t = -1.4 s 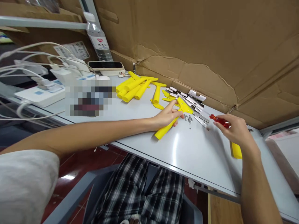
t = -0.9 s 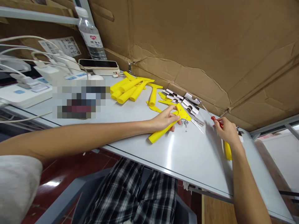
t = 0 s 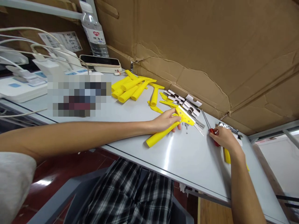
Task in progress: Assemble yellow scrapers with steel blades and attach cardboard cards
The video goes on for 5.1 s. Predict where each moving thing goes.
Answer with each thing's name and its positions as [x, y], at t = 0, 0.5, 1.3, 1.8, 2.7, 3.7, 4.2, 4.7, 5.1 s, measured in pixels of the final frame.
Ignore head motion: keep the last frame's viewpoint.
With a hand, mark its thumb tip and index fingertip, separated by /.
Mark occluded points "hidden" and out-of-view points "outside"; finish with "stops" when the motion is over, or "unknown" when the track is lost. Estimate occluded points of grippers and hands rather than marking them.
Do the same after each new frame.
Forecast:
yellow scraper with blade: [167, 129] [170, 130] [168, 120] [164, 120] [163, 117] [164, 117] [164, 115] [164, 95] [174, 104]
black and white cardboard card: [193, 101] [193, 104] [192, 113] [184, 117] [183, 114] [180, 112] [182, 116] [177, 124] [178, 122]
left hand: [181, 118]/[182, 117] [182, 119]/[181, 118] [175, 105]/[176, 106] [180, 112]/[176, 106] [179, 107]/[174, 101] [178, 102]/[176, 96] [172, 96]/[175, 101] [163, 77]/[162, 81] [173, 93]/[167, 88]

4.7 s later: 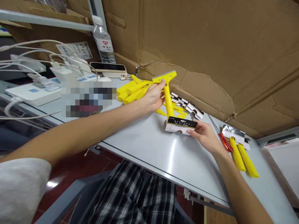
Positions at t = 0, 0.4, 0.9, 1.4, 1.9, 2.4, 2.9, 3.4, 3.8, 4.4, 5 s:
yellow scraper with blade: [168, 98] [178, 107] [176, 108] [182, 132] [183, 138] [186, 132] [186, 140] [177, 145] [179, 143] [176, 144] [176, 141]
black and white cardboard card: [181, 126] [182, 125] [183, 124] [186, 119] [188, 119] [185, 112] [183, 117] [178, 125] [179, 125] stops
left hand: [167, 80]/[166, 84] [177, 96]/[171, 91] [177, 98]/[173, 88] [185, 110]/[186, 105] [189, 114]/[189, 115] [184, 113]/[185, 105] [180, 116]/[182, 109] [176, 120]/[182, 115] [177, 118]/[183, 117] [176, 119]/[180, 122] [176, 122]/[178, 121]
right hand: [186, 131]/[186, 127] [187, 128]/[187, 125] [188, 127]/[189, 125] [191, 124]/[192, 122] [193, 122]/[195, 121] [186, 126]/[184, 125] [185, 125]/[184, 124] [182, 132]/[188, 134] [190, 132]/[191, 119] [188, 134]/[185, 130] [189, 136]/[189, 131]

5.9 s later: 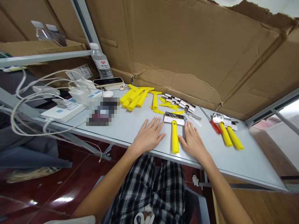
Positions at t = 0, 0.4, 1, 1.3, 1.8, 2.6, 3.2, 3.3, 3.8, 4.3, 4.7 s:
yellow scraper with blade: [175, 132] [173, 130] [178, 141] [200, 152] [243, 141] [236, 133] [230, 131] [230, 132] [231, 134] stops
black and white cardboard card: [174, 118] [174, 118] [176, 127] [194, 138] [234, 132] [229, 125] [225, 121] [221, 121] [228, 122] stops
yellow scraper handle: [155, 100] [155, 100] [155, 100] [155, 100] [155, 100] [155, 100] [155, 100] [155, 100] [154, 98] [155, 96] [180, 115]
left hand: [164, 134]/[164, 123] [164, 134]/[163, 123] [162, 133]/[163, 124] [162, 133]/[163, 125] [162, 133]/[162, 125] [162, 133]/[162, 125] [162, 133]/[162, 124] [162, 133]/[162, 125] [162, 104]/[158, 101] [159, 101]/[157, 95] [178, 122]/[181, 112]
right hand: [180, 135]/[185, 124] [168, 128]/[175, 127] [179, 143]/[176, 132] [199, 154]/[196, 140] [240, 138]/[241, 130] [235, 131]/[232, 125] [222, 124]/[230, 124] [217, 121]/[224, 120] [195, 111]/[195, 111] [197, 111]/[198, 114] [192, 110]/[190, 109]

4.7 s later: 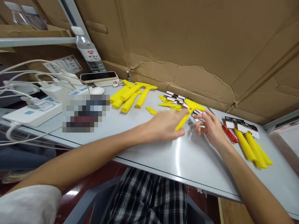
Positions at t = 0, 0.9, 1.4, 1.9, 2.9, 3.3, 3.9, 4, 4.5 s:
yellow scraper handle: [185, 118] [181, 135] [173, 133] [172, 135] [170, 140] stops
steel blade: hidden hidden [201, 123] [199, 120] [189, 122] [188, 121] [192, 118] [192, 122] [193, 116]
left hand: [182, 128]/[185, 114] [186, 118]/[185, 118] [183, 116]/[183, 116] [184, 119]/[186, 119] [188, 123]/[187, 125] [188, 121]/[186, 123] [187, 127]/[188, 126] [187, 126]/[188, 126] [187, 124]/[187, 124]
right hand: [200, 113]/[197, 110] [199, 123]/[198, 117] [205, 128]/[207, 126] [203, 128]/[203, 124] [194, 132]/[191, 126] [193, 132]/[191, 126] [196, 127]/[198, 127] [196, 128]/[197, 129] [198, 121]/[200, 121]

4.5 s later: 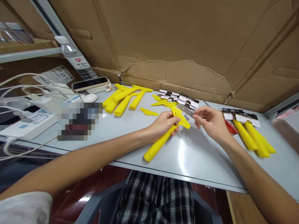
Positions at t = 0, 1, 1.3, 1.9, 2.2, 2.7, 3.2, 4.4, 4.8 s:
yellow scraper handle: [165, 137] [165, 137] [165, 137] [164, 138] [164, 138] [164, 138] [164, 137] [168, 143] [166, 142]
steel blade: [186, 111] [179, 115] [181, 116] [182, 116] [182, 115] [196, 111] [190, 112] [183, 116] [180, 116]
left hand: [181, 120]/[180, 120] [181, 118]/[179, 120] [181, 117]/[180, 120] [182, 120]/[182, 122] [183, 121]/[183, 122] [183, 122]/[184, 122] [182, 121]/[183, 122] [186, 122]/[185, 124] [188, 124]/[183, 124]
right hand: [191, 116]/[194, 115] [188, 121]/[185, 120] [186, 122]/[185, 119] [184, 122]/[185, 120] [184, 123]/[185, 121] [192, 117]/[192, 107] [193, 114]/[196, 114] [185, 118]/[184, 119] [183, 119]/[183, 119]

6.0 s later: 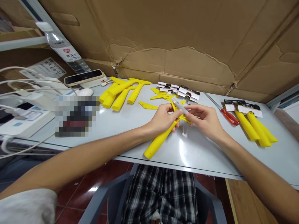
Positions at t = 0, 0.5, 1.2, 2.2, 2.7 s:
yellow scraper handle: [165, 134] [165, 135] [166, 129] [168, 126] [167, 125]
left hand: [183, 111]/[183, 114] [185, 112]/[182, 114] [182, 107]/[178, 113] [179, 105]/[174, 114] [177, 105]/[173, 112]
right hand: [184, 115]/[182, 110] [182, 116]/[183, 110] [187, 125]/[189, 116] unknown

